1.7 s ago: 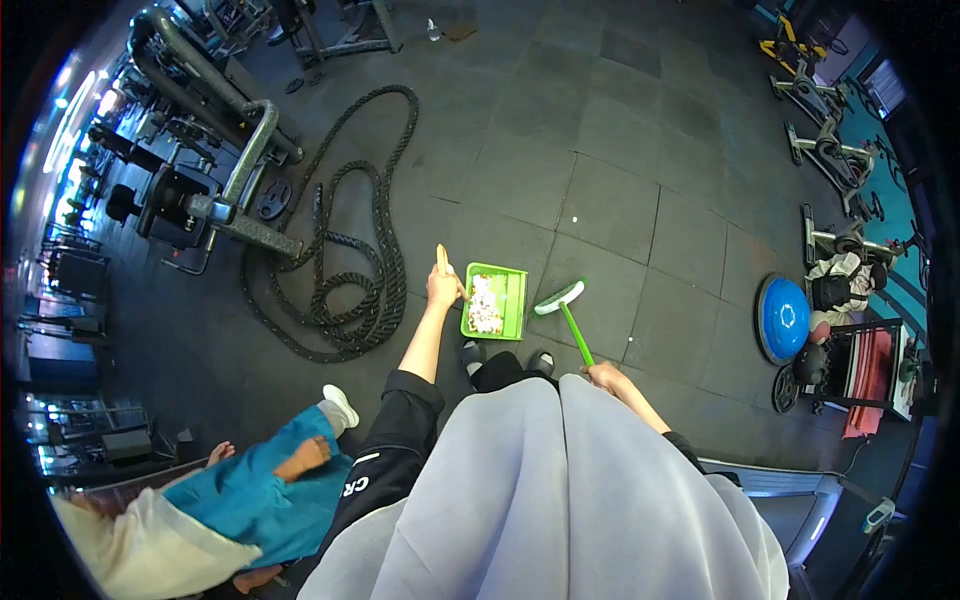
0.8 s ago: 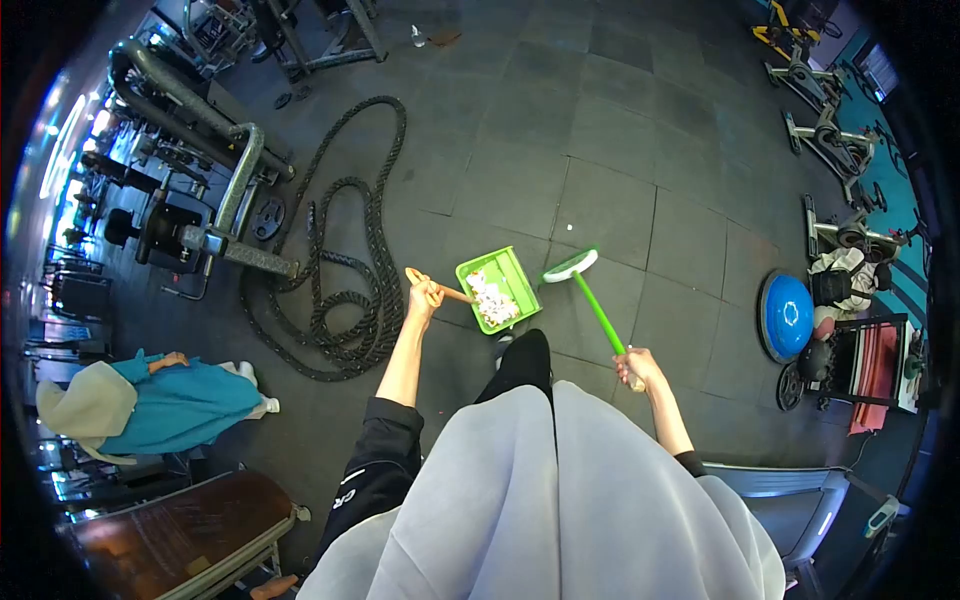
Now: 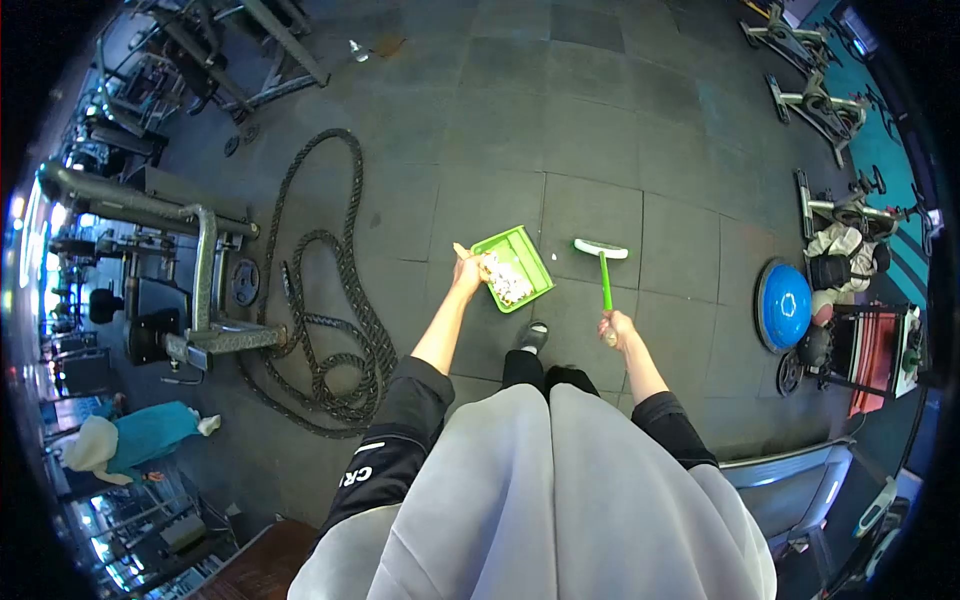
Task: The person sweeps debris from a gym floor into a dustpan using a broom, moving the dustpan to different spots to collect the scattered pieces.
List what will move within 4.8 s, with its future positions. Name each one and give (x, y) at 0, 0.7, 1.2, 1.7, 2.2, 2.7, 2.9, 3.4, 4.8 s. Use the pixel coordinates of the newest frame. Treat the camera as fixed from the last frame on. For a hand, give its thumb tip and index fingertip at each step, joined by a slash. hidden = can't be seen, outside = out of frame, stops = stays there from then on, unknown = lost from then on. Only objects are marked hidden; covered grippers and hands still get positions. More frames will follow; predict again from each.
green dustpan with orange handle: (513, 268) (513, 263) (513, 262) (515, 261) (517, 265) (513, 262) (512, 267) (498, 328) (448, 457)
green and white broom: (602, 255) (575, 254) (556, 264) (591, 258) (579, 248) (562, 273) (582, 272) (613, 353) (520, 435)
left hand: (479, 262)/(475, 259) (480, 248)/(479, 249) (491, 237)/(483, 235) (486, 236)/(484, 236) (484, 233)/(482, 235) (475, 230)/(475, 233) (441, 245)/(440, 251) (397, 428)/(402, 421) (417, 464)/(414, 453)
right hand: (603, 313)/(603, 316) (606, 357)/(604, 350) (597, 343)/(597, 346) (591, 341)/(590, 337) (610, 354)/(610, 344) (597, 366)/(594, 361) (609, 390)/(609, 377) (628, 444)/(627, 433) (528, 491)/(529, 494)

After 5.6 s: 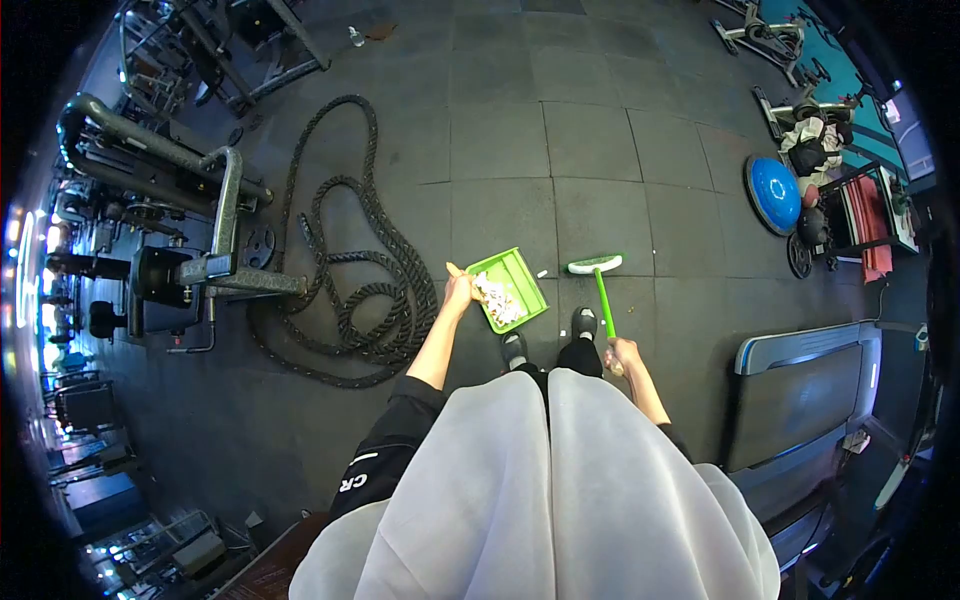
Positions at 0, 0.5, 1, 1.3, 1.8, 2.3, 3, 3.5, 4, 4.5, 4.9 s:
green dustpan with orange handle: (506, 289) (503, 293) (503, 294) (523, 301) (584, 311) (614, 340) (589, 377) (578, 377) (562, 381) (547, 400) (532, 415)
green and white broom: (597, 270) (542, 285) (614, 309) (656, 343) (712, 307) (713, 266) (684, 317) (644, 350) (668, 337) (597, 390) (625, 389)
left hand: (469, 282)/(468, 282) (477, 273)/(476, 273) (458, 283)/(460, 274) (477, 289)/(478, 279) (506, 328)/(505, 313) (540, 409)/(535, 398) (532, 425)/(527, 413) (516, 416)/(513, 405) (518, 397)/(515, 391) (505, 409)/(503, 403) (490, 416)/(488, 407)
right hand: (610, 340)/(608, 345) (599, 370)/(595, 371) (631, 389)/(631, 393) (661, 391)/(662, 396) (715, 361)/(715, 366) (721, 318)/(719, 325) (703, 371)/(701, 380) (710, 382)/(712, 393) (683, 375)/(683, 384) (663, 421)/(664, 432) (654, 441)/(651, 451)

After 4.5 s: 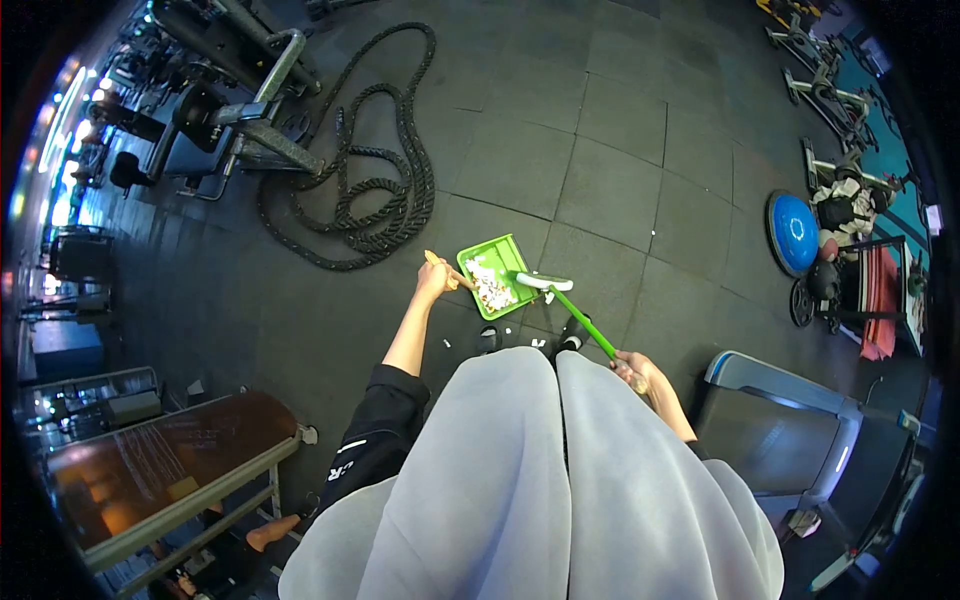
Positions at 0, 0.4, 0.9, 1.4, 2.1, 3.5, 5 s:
green dustpan with orange handle: (494, 277) (472, 290) (468, 290) (468, 291) (468, 292) (455, 290) (430, 277)
green and white broom: (550, 288) (582, 300) (514, 318) (568, 294) (552, 310) (545, 294) (462, 292)
left hand: (446, 269)/(447, 266) (429, 272)/(431, 265) (439, 270)/(440, 267) (443, 271)/(443, 269) (440, 269)/(440, 266) (428, 262)/(430, 266) (394, 258)/(396, 254)
right hand: (618, 353)/(615, 365) (602, 377)/(596, 387) (559, 394)/(553, 406) (558, 363)/(551, 375) (565, 395)/(558, 408) (537, 366)/(531, 381) (528, 369)/(526, 382)

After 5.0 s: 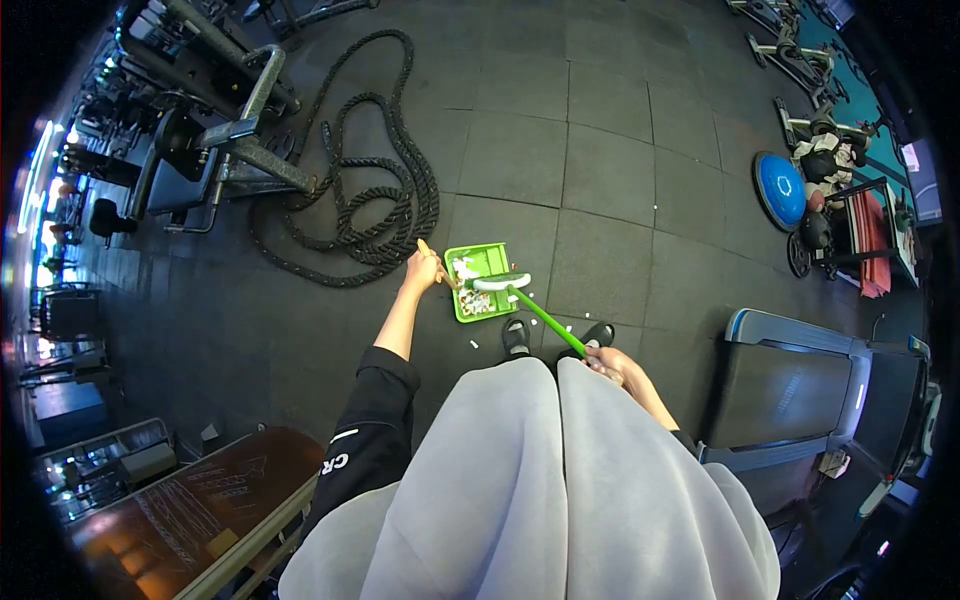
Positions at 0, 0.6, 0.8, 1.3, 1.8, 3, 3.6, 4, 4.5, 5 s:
green dustpan with orange handle: (475, 276) (475, 285) (475, 285) (468, 281) (473, 284) (494, 277) (515, 317) (510, 360) (441, 395) (374, 419)
green and white broom: (509, 286) (578, 262) (562, 266) (504, 288) (561, 303) (621, 299) (632, 358) (625, 374) (531, 388) (448, 393)
left hand: (435, 261)/(436, 257) (427, 270)/(429, 271) (428, 271)/(428, 270) (417, 273)/(417, 267) (429, 273)/(429, 268) (384, 379)/(394, 375) (463, 400)/(464, 396) (459, 481)/(448, 465) (403, 511)/(390, 494) (348, 507)/(339, 492)
right hand: (585, 352)/(587, 365) (593, 332)/(591, 344) (577, 335)/(573, 347) (600, 365)/(596, 378) (579, 362)/(576, 372) (661, 372)/(657, 383) (678, 418)/(684, 425) (670, 428)/(670, 436) (611, 443)/(620, 441) (526, 428)/(533, 434)

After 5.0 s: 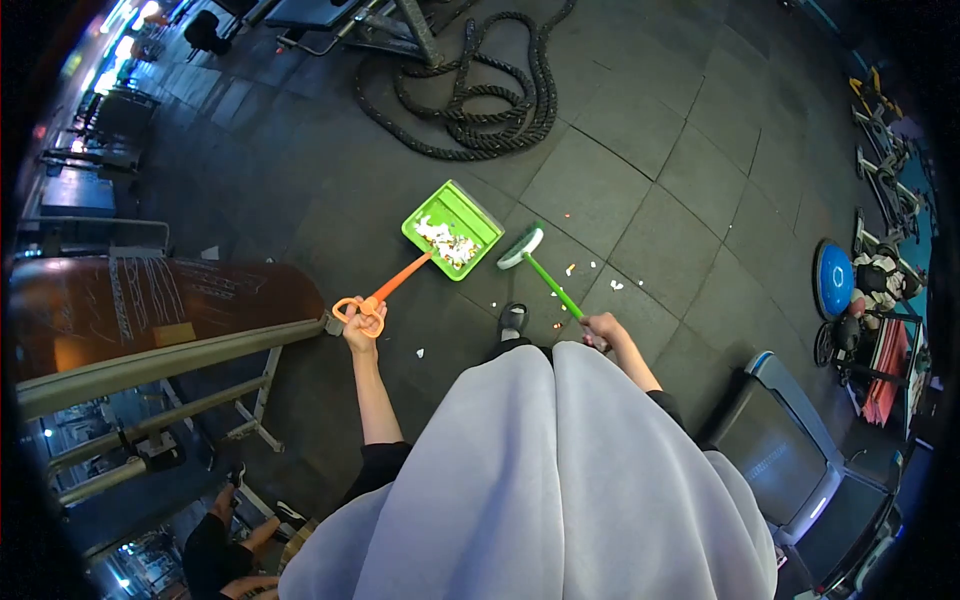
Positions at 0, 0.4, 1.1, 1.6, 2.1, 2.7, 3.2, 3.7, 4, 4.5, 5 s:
green dustpan with orange handle: (451, 231) (470, 254) (534, 278) (536, 281) (513, 281) (522, 283) (585, 296) (611, 315) (612, 319) stops
green and white broom: (523, 253) (578, 291) (578, 317) (602, 315) (558, 346) (608, 301) (678, 307) (687, 310) (635, 325) (683, 327) (644, 329)
left hand: (364, 319)/(363, 299) (382, 288)/(386, 272) (471, 250)/(482, 239) (439, 262)/(446, 251) (417, 264)/(427, 251) (434, 265)/(444, 251) (516, 273)/(519, 260) (576, 289)/(576, 291) (577, 300)/(577, 301) (560, 309)/(556, 297) (554, 316)/(549, 304)
right hand: (583, 322)/(587, 332) (630, 360)/(634, 372) (623, 412)/(620, 407) (614, 432)/(624, 433) (601, 430)/(606, 436) (626, 396)/(632, 396) (698, 417)/(702, 427) (686, 381)/(688, 374) (674, 396)/(678, 390) (711, 420)/(714, 418) (672, 399)/(676, 395)

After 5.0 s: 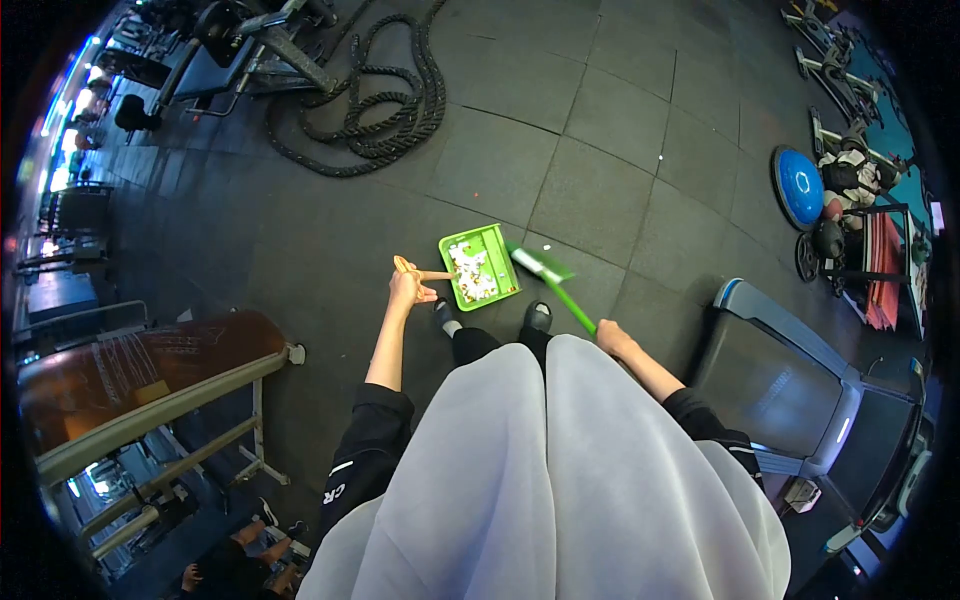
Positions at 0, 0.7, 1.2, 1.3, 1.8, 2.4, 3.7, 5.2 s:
green dustpan with orange handle: (478, 267) (476, 272) (492, 247) (491, 247) (482, 248) (399, 178) (402, 156) (680, 109)
green and white broom: (538, 270) (563, 240) (599, 246) (593, 257) (586, 254) (519, 180) (478, 157) (728, 134)
left hand: (417, 275)/(414, 266) (396, 289)/(396, 280) (393, 370)/(390, 353) (394, 374)/(390, 357) (399, 313)/(400, 303) (331, 221)/(331, 213) (321, 178)/(327, 171) (663, 96)/(663, 98)
right hand: (598, 341)/(604, 336) (632, 337)/(634, 333) (631, 333)/(635, 341) (627, 341)/(631, 348) (627, 331)/(632, 339) (557, 250)/(558, 257) (521, 257)/(522, 256) (742, 178)/(742, 181)

